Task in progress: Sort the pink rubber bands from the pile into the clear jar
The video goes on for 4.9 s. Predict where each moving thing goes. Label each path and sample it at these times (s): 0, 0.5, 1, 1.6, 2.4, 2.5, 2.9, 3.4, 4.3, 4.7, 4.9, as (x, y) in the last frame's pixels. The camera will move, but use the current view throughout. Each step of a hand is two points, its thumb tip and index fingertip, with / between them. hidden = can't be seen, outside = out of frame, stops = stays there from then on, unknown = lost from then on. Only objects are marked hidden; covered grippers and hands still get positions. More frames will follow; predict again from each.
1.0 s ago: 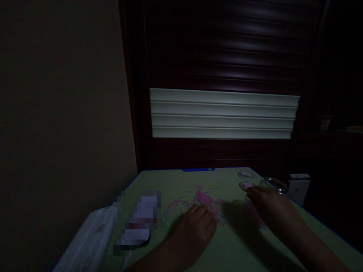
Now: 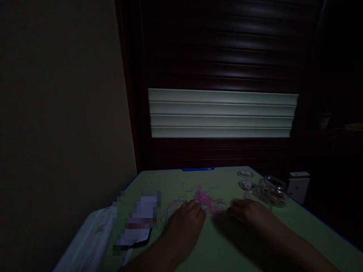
left hand: (201, 216)/(202, 223) (200, 220)/(203, 225) (195, 225)/(203, 224) (194, 222)/(205, 220) (196, 224)/(204, 222) (195, 225)/(204, 221) (194, 221)/(202, 222) (194, 222)/(204, 219) (208, 224)/(209, 231) (210, 228)/(210, 234) (211, 227)/(210, 233)
right hand: (235, 216)/(231, 222) (234, 217)/(231, 222) (234, 216)/(231, 222) (232, 218)/(231, 224) (232, 219)/(230, 224) (232, 219)/(231, 224) (231, 219)/(230, 225) (231, 218)/(231, 225) (228, 224)/(225, 228) stops

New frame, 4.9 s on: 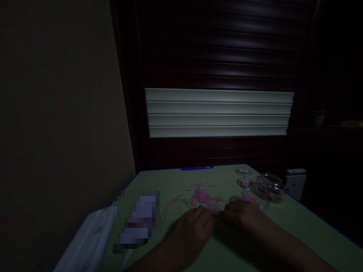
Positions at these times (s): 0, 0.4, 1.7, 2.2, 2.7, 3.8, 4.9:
left hand: (209, 225)/(209, 231) (210, 226)/(210, 231) (207, 225)/(208, 229) (208, 226)/(209, 230) (207, 224)/(208, 229) (193, 213)/(200, 218) (195, 215)/(200, 219)

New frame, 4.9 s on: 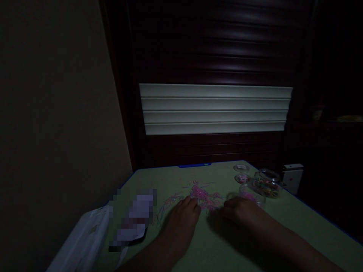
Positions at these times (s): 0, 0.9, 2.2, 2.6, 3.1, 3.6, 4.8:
pink rubber band: hidden hidden (214, 208) (212, 208) (213, 209) (214, 208) (248, 184)
left hand: (192, 212)/(198, 215) (191, 213)/(199, 214) (196, 213)/(204, 212) (198, 214)/(205, 215) (205, 217)/(208, 220) (205, 218)/(209, 220) (203, 217)/(208, 218)
right hand: (226, 218)/(224, 222) (226, 219)/(222, 222) (223, 211)/(220, 215) (222, 213)/(220, 217) (224, 216)/(219, 219) (224, 215)/(221, 219) (257, 187)/(249, 187)

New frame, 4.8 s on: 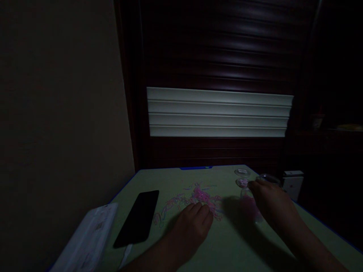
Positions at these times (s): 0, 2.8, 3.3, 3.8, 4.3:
left hand: (204, 219)/(209, 220) (152, 189)/(151, 183) (178, 203)/(181, 207) (181, 213)/(183, 214) (183, 212)/(182, 217)

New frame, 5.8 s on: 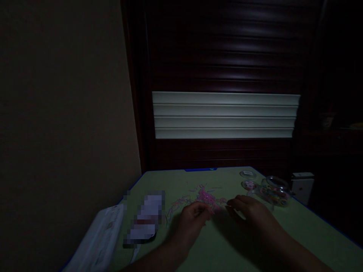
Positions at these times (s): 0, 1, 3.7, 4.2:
left hand: (213, 210)/(212, 213) (219, 212)/(217, 214) (209, 212)/(209, 214) (193, 210)/(200, 212)
right hand: (231, 210)/(229, 215) (228, 220)/(223, 224) (236, 218)/(234, 226) (236, 220)/(233, 227)

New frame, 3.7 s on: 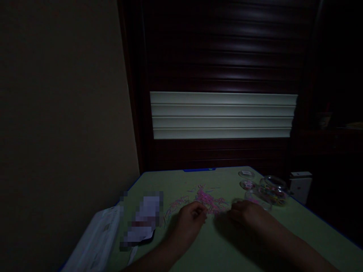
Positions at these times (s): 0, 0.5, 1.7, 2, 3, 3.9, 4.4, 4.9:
left hand: (208, 212)/(208, 215) (192, 211)/(199, 212) (197, 209)/(198, 215) (196, 209)/(197, 214) (208, 220)/(212, 226) (216, 229)/(219, 236) stops
right hand: (234, 218)/(232, 226) (235, 220)/(232, 227) (232, 222)/(231, 227) (231, 222)/(230, 227) (232, 219)/(232, 225) (230, 226)/(225, 229) (232, 225)/(229, 230) (234, 222)/(230, 227)

